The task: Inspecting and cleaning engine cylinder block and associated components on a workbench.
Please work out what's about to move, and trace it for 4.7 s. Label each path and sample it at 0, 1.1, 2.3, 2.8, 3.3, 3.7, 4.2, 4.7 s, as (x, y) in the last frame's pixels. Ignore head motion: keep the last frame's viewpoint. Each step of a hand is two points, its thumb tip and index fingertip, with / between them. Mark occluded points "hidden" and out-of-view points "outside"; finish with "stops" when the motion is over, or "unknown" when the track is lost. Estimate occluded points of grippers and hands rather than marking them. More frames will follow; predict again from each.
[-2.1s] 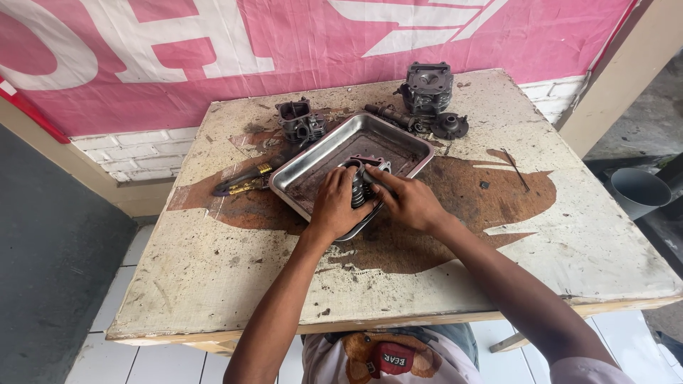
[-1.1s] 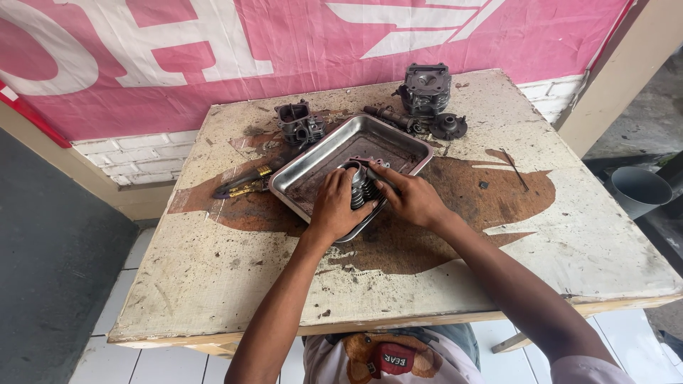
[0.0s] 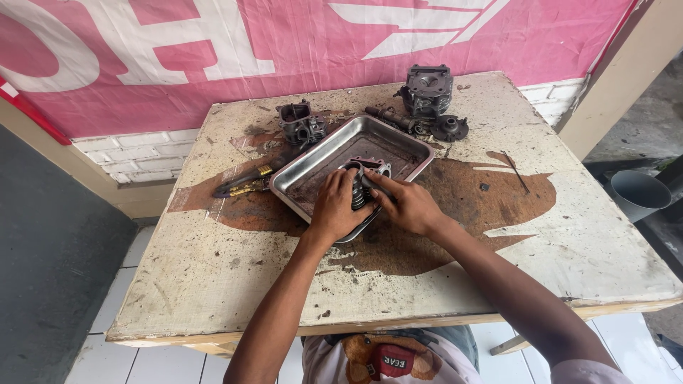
left hand: (374, 206)/(356, 171) (373, 204)/(357, 171) (372, 205)/(357, 172) (372, 204)/(356, 170) (372, 205)/(356, 171) (371, 206)/(356, 171) (350, 183)/(359, 165) (346, 187)/(359, 166)

